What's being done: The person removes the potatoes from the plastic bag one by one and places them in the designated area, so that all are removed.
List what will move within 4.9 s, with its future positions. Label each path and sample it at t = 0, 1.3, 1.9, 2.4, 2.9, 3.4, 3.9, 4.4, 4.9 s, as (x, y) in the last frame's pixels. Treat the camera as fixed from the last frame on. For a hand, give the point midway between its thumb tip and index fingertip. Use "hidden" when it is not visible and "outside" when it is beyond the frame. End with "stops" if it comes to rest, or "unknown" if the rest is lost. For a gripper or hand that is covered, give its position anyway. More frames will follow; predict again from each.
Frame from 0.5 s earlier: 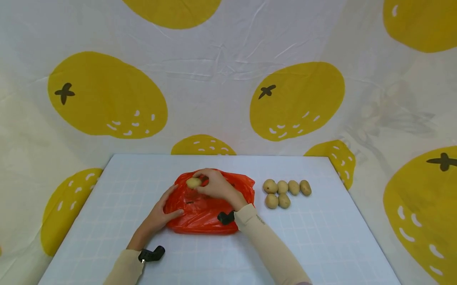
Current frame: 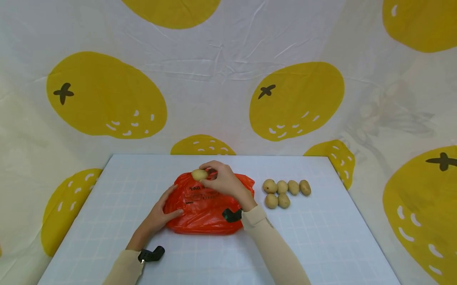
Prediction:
small yellow potato: (199, 175) (240, 176) (260, 179) (268, 182) (273, 184) (284, 186) (291, 191) (294, 195) (295, 198)
right hand: (198, 177) (241, 178) (261, 182) (268, 184) (273, 186) (286, 188) (293, 192) (296, 196) (297, 199)

